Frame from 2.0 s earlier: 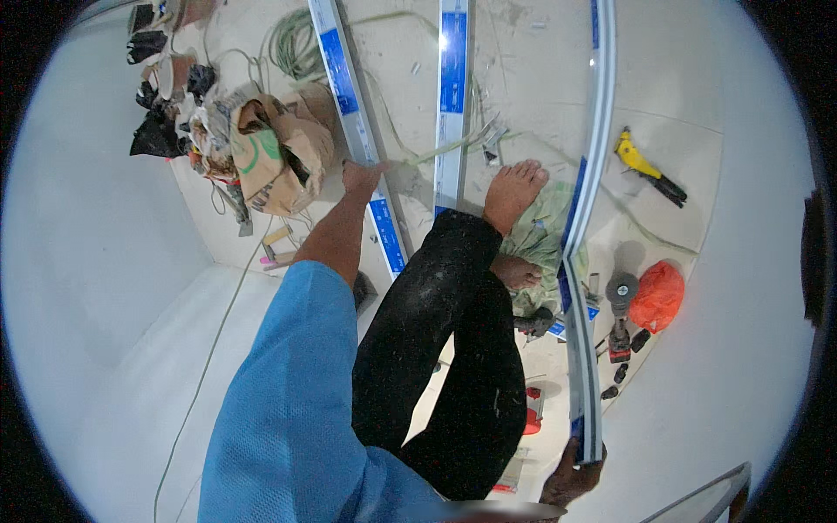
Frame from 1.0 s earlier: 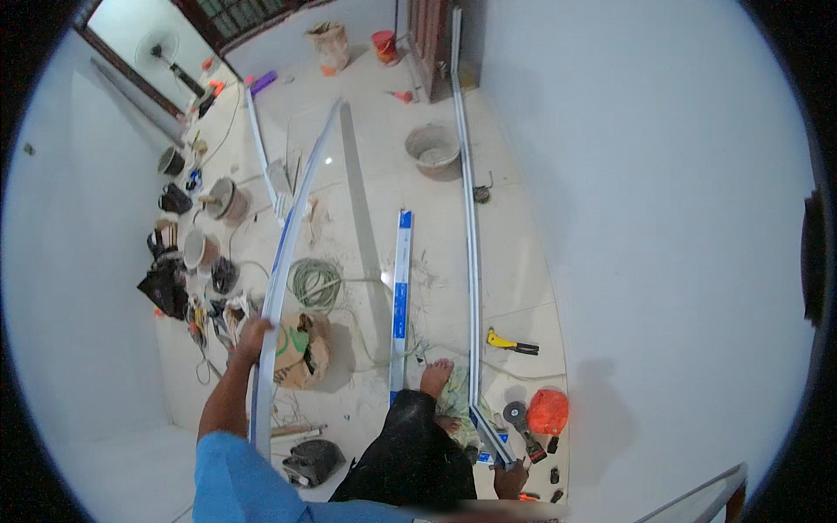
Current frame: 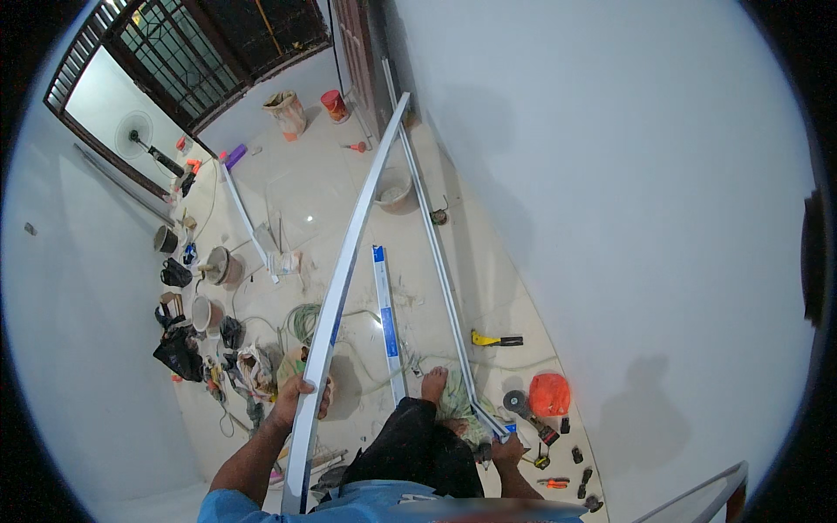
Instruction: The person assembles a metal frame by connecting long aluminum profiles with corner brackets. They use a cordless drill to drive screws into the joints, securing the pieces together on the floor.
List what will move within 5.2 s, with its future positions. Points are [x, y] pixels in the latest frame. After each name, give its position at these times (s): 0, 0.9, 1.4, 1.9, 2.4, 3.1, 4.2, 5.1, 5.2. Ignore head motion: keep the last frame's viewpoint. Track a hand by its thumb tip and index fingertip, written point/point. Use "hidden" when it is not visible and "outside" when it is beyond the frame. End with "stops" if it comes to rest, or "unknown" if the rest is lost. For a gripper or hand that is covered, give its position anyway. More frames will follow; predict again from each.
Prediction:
long straight aluminum profile: [330, 314] [346, 273] [374, 252] [417, 245] [441, 264] [438, 290] [447, 289] [498, 371] [501, 378]
L-shaped aluminum frame section: [439, 261] [435, 259] [438, 263] [463, 293] [472, 310] [485, 322] [474, 296] [512, 376] [512, 382]
left hand: [308, 388]/[322, 381] [342, 296]/[356, 294] [373, 263]/[382, 267] [395, 251]/[409, 258] [441, 246]/[453, 247] [438, 267]/[449, 268] [448, 281]/[458, 288] [480, 424]/[501, 425] [482, 425]/[500, 423]
right hand: [494, 440]/[505, 436] [497, 437]/[511, 434] [498, 434]/[514, 431] [483, 435]/[501, 422] [480, 437]/[498, 428] [479, 438]/[497, 431] [485, 447]/[495, 440] [474, 438]/[502, 436] [475, 436]/[501, 435]

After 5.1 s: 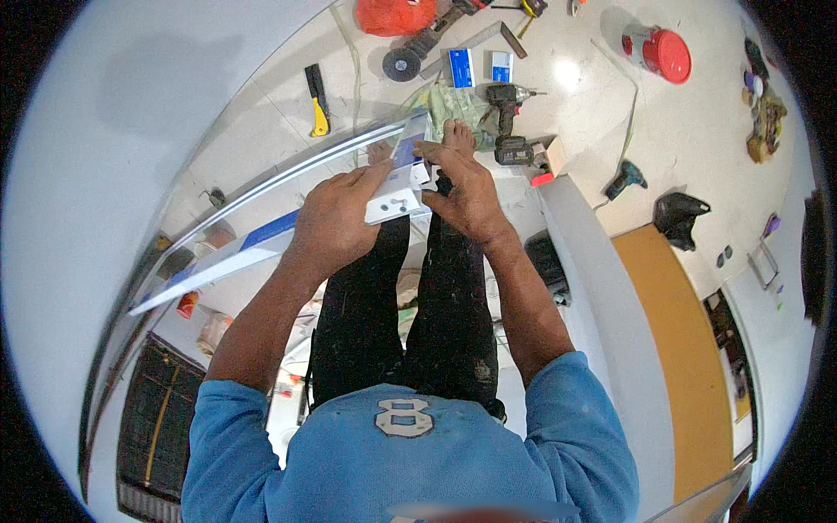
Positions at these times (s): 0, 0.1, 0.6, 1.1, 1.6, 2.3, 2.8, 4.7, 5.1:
long straight aluminum profile: [255, 246] [261, 241] [270, 246] [271, 246] [271, 241] [273, 243] [274, 239] [261, 246] [262, 247]
L-shaped aluminum frame section: [281, 174] [291, 172] [319, 162] [333, 163] [340, 155] [309, 157] [311, 160] [290, 166] [294, 162]
long silver screw: [403, 207] [394, 206] [382, 221] [382, 216] [381, 218] [406, 222] [407, 220] [417, 217] hidden
left hand: [381, 210]/[387, 159] [379, 210]/[383, 164] [372, 224]/[381, 163] [371, 218]/[380, 161] [377, 219]/[381, 166] [388, 222]/[393, 172] [389, 217]/[388, 181] [394, 221]/[386, 188] [392, 224]/[387, 188]
right hand: [423, 195]/[417, 147] [420, 194]/[415, 149] [414, 193]/[411, 153] [415, 194]/[408, 155] [414, 201]/[410, 159] [429, 203]/[414, 164] [431, 199]/[416, 165] [435, 211]/[429, 171] [430, 242]/[420, 212]

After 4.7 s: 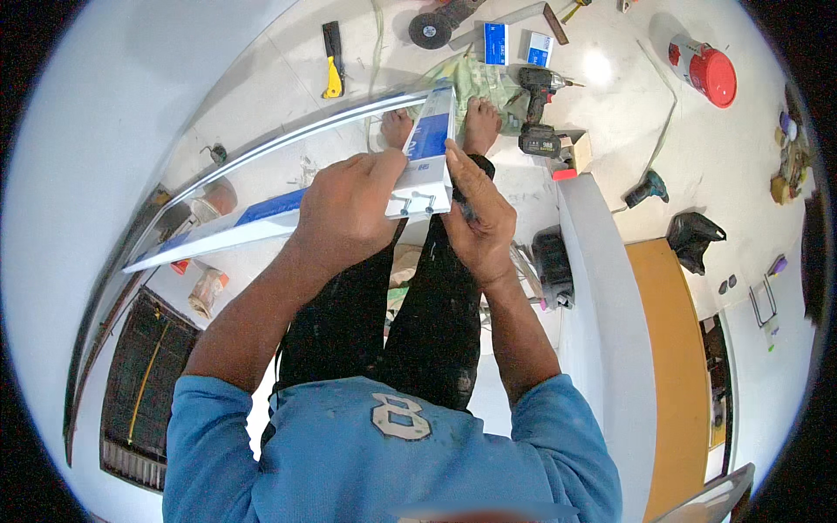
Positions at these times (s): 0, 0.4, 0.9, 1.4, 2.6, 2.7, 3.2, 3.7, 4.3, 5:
long straight aluminum profile: [249, 224] [250, 223] [262, 216] [266, 221] [258, 225] [262, 221] [263, 221] [269, 218] [261, 199] [253, 184]
L-shaped aluminum frame section: [288, 133] [293, 129] [320, 122] [342, 122] [351, 114] [355, 113] [369, 104] [370, 106] [350, 78] [353, 70]
cordless angle grinder: [447, 17] [447, 17] [447, 17] [447, 17] [447, 17] [447, 17] [447, 17] [447, 17] [447, 17] [391, 19]
left hand: [401, 206]/[397, 168] [399, 208]/[397, 167] [398, 209]/[398, 166] [391, 212]/[388, 166] [375, 196]/[375, 167] [374, 194]/[373, 168] [375, 192]/[374, 166] [378, 204]/[376, 167] [387, 230]/[380, 184] [375, 236]/[376, 203]
right hand: [450, 199]/[449, 154] [441, 238]/[434, 204] [423, 242]/[428, 210] [411, 230]/[423, 213] [388, 269]/[382, 242] [378, 275]/[374, 251] [389, 261]/[383, 234] [404, 278]/[393, 251] [483, 24]/[489, 33] [371, 15]/[372, 17]

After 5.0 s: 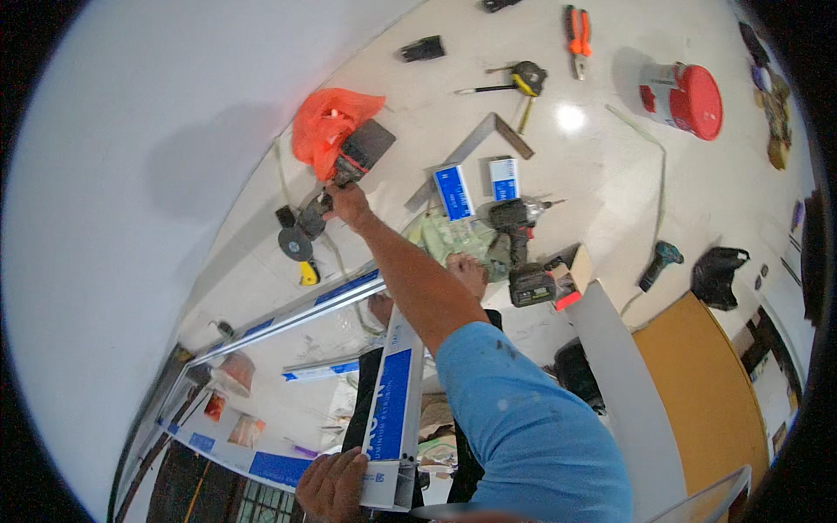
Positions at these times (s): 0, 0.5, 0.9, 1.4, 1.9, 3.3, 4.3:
long straight aluminum profile: [242, 459] [238, 467] [242, 467] [261, 491] [267, 496] [267, 499] [263, 493]
L-shaped aluminum frame section: [294, 315] [270, 327] [271, 326] [266, 394] [286, 431] [294, 430] [290, 420]
cordless angle grinder: [333, 194] [311, 202] [305, 214] stops
left hand: [362, 479]/[353, 457] [375, 480]/[366, 458] [374, 475]/[369, 461] [376, 471]/[361, 450] [377, 454]/[361, 439] [372, 450]/[357, 434] [373, 451]/[357, 433]
right hand: [314, 191]/[317, 189] [350, 149]/[361, 151] [381, 121]/[383, 114] [467, 283]/[461, 285] [429, 441]/[401, 435] [408, 448]/[416, 433] [408, 448]/[415, 436]

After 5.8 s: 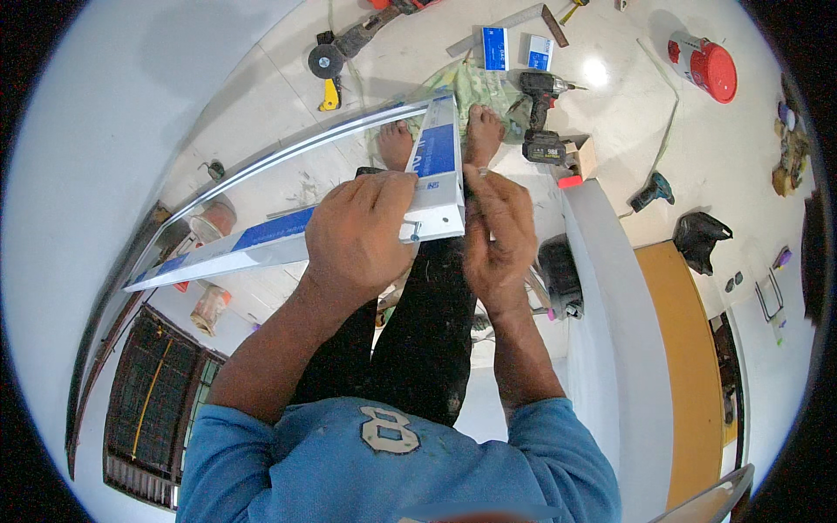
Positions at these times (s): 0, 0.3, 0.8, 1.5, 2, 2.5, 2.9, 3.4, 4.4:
long straight aluminum profile: [242, 246] [240, 253] [239, 254] [239, 252] [241, 254] [252, 250] stops
L-shaped aluminum frame section: [294, 148] [284, 155] [287, 152] [287, 150] [288, 149] [312, 145] [335, 144] [321, 144] [325, 140]
long silver screw: hidden [474, 238] [451, 241] [450, 240] [450, 237] [443, 237] [432, 235] [435, 238] [434, 231]
left hand: [408, 222]/[408, 179] [406, 224]/[407, 181] [408, 228]/[408, 180] [406, 229]/[406, 183] [403, 231]/[404, 186] [408, 234]/[400, 181] [423, 237]/[398, 179] [420, 233]/[395, 182] [418, 232]/[397, 181]
right hand: [482, 208]/[479, 173] [481, 254]/[487, 241] [449, 274]/[461, 266] [445, 274]/[449, 265] [443, 275]/[449, 266] [432, 282]/[441, 260] [421, 294]/[431, 260] [424, 265]/[437, 240] [420, 259]/[436, 239]

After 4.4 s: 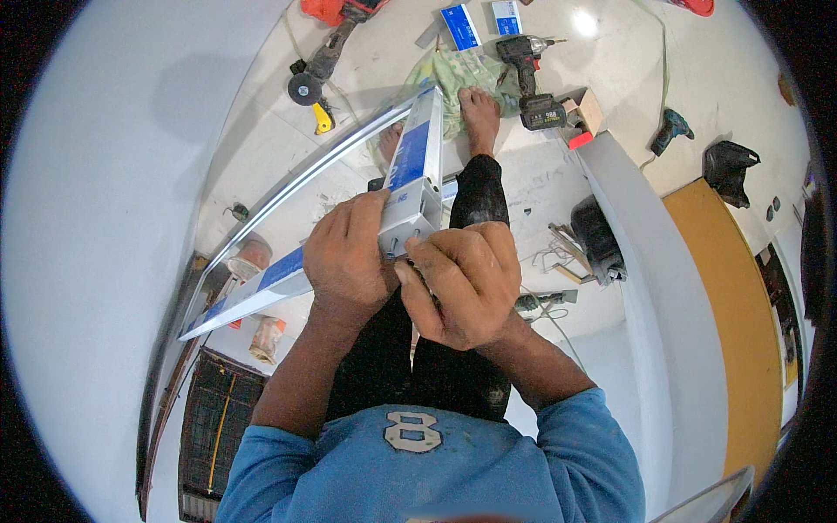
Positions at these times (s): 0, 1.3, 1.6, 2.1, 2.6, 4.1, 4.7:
L-shaped aluminum frame section: [301, 174] [305, 173] [305, 172] [305, 172] [338, 146] [245, 223] [249, 218]
black cordless drill: [528, 80] [528, 80] [528, 80] [528, 80] [526, 67] [560, 353] [557, 338]
long silver screw: [415, 237] [414, 238] [413, 237] hidden hidden [459, 212] [460, 210]
left hand: [413, 236]/[380, 192] [413, 237]/[380, 192] [413, 235]/[378, 193] [413, 232]/[382, 190] [393, 240]/[367, 205] [412, 211]/[403, 200] [417, 210]/[409, 199]
right hand: [411, 265]/[415, 245] [407, 255]/[415, 246] [411, 249]/[424, 240] [411, 247]/[424, 247] [499, 82]/[527, 73] [500, 411]/[539, 330] [502, 394]/[525, 330]

